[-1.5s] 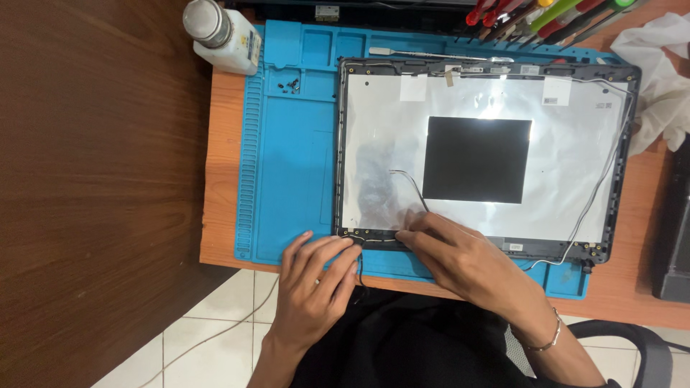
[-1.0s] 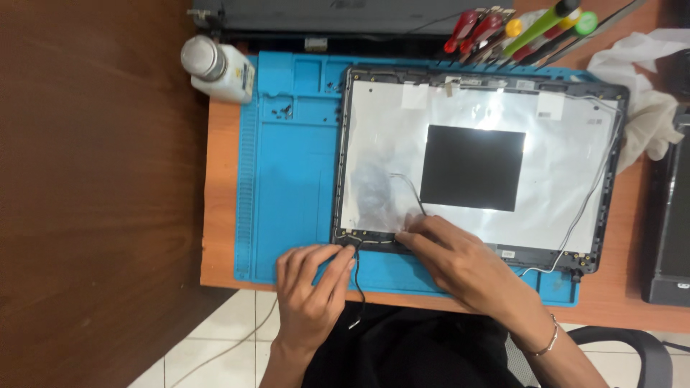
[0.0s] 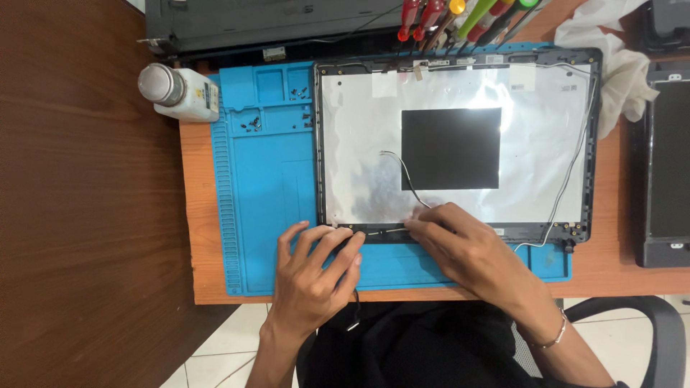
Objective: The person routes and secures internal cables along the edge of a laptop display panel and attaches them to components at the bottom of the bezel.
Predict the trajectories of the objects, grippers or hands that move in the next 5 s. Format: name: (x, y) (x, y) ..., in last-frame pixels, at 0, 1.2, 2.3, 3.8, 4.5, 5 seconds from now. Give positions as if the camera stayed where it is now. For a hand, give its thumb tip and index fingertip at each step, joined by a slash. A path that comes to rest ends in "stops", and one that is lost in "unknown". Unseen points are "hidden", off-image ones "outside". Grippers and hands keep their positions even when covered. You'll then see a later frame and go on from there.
black display cable with silver connector: (353, 278) (355, 273) (354, 270) (340, 277) (367, 283) (389, 288)
left hand: (357, 257)/(360, 237) (354, 258)/(376, 238) (355, 263)/(376, 238) (337, 254)/(345, 240) (370, 260)/(379, 237) (388, 253)/(395, 233)
right hand: (418, 240)/(406, 221) (409, 251)/(405, 236) (411, 251)/(394, 234) (411, 249)/(398, 234) (426, 243)/(415, 217) (439, 232)/(430, 213)

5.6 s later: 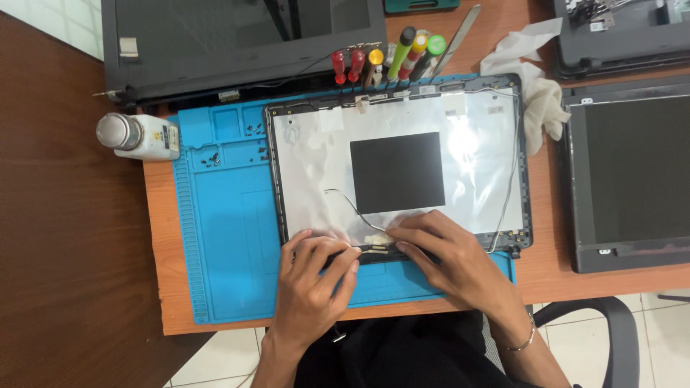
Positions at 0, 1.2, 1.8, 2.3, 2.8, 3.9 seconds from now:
laptop display cover with silver foil lining: (399, 172) (399, 172) (396, 178) (395, 181) (390, 183) (363, 200)
white and black antenna wires: (500, 224) (487, 235) (490, 231) (520, 257) (499, 246) (499, 246)
left hand: (355, 264)/(355, 252) (405, 260)/(402, 257) (409, 284)/(411, 280) (400, 271)/(400, 260) (260, 230)/(250, 213) (240, 241)/(230, 227)
right hand: (403, 250)/(391, 229) (482, 270)/(496, 258) (487, 229)/(506, 226) (510, 225)/(525, 229) (513, 203)/(519, 181) (478, 214)/(489, 212)

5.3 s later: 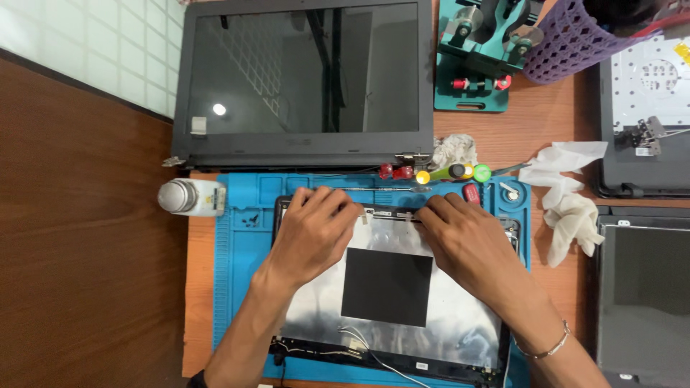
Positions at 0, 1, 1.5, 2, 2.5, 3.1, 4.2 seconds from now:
white and black antenna wires: (508, 339) (499, 342) (498, 342) (500, 342) (499, 342) (499, 349) (500, 351)
left hand: (351, 221)/(355, 214) (341, 210)/(355, 196) (345, 224)/(363, 210) (342, 223)/(359, 211) (344, 226)/(360, 215) (348, 228)/(363, 213) (368, 237)/(381, 216)

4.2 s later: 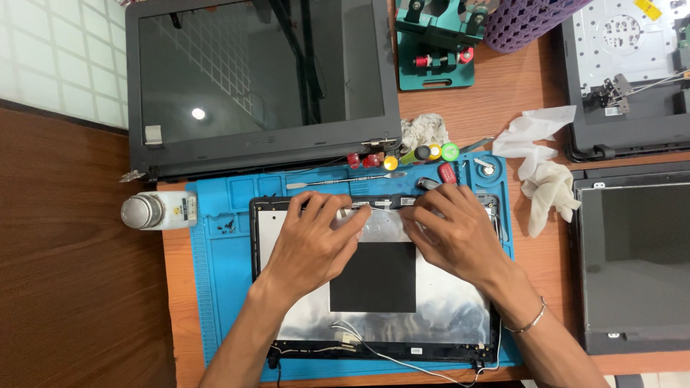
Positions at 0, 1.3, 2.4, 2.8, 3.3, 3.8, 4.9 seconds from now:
left hand: (355, 234)/(365, 211) (378, 246)/(379, 206) (393, 251)/(390, 207) (397, 255)/(395, 207) (394, 255)/(394, 206) (395, 256)/(398, 206) (413, 253)/(406, 208)
right hand: (408, 224)/(407, 214) (430, 214)/(426, 204) (428, 225)/(422, 213) (427, 218)/(428, 211) (429, 208)/(430, 200) (431, 207)/(433, 199) (448, 222)/(447, 212)

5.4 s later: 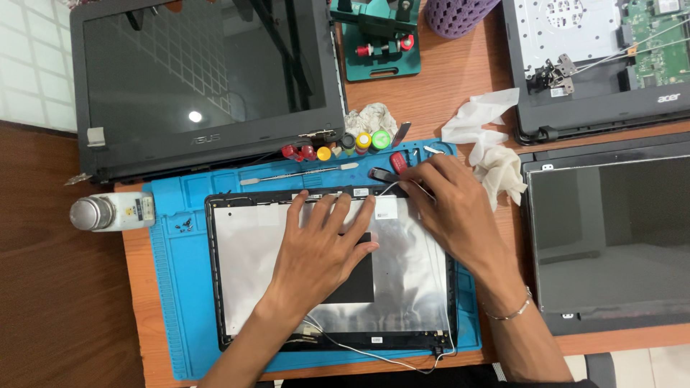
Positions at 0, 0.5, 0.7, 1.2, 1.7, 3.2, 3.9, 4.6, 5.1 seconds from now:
white and black antenna wires: (445, 309) (432, 297) (441, 302) (452, 311) (459, 313) (454, 312) (433, 302) (436, 302) (428, 298)
left hand: (376, 247)/(369, 199) (377, 248)/(371, 199) (376, 250)/(368, 200) (378, 247)/(371, 200) (376, 248)/(369, 199) (360, 241)/(361, 203) (373, 246)/(366, 203) stops
right hand: (402, 186)/(408, 177) (383, 175)/(390, 169) (395, 178)/(398, 168) (417, 191)/(418, 184) (404, 199)/(407, 186) (391, 208)/(398, 203) (371, 189)/(375, 184) (379, 187)/(384, 181) (361, 186)/(369, 180)

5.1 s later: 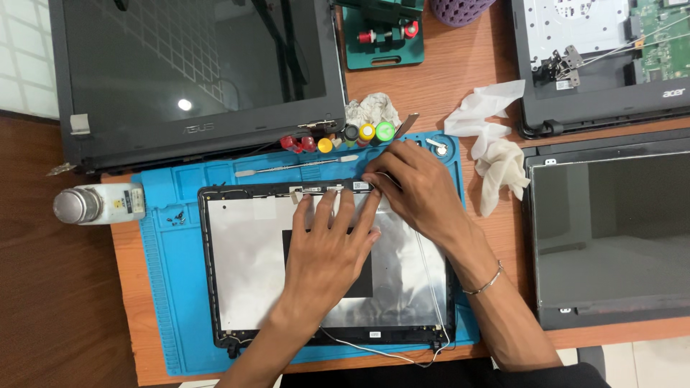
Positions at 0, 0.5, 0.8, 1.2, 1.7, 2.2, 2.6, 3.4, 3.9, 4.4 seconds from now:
white and black antenna wires: (433, 293) (448, 302) (462, 306) (466, 304) (475, 297) stops
left hand: (377, 234)/(373, 191) (376, 234)/(374, 191) (379, 233)/(378, 192) (394, 232)/(389, 188) (407, 226)/(396, 182) (406, 226)/(394, 182) stops
right hand: (367, 177)/(375, 171) (397, 182)/(402, 174) (415, 195)/(418, 188) (424, 194)/(424, 182) (425, 195)/(425, 185) (429, 194)/(425, 181) (430, 194)/(427, 184) (435, 196)/(435, 179) (444, 196)/(439, 180) (442, 190)/(441, 170)

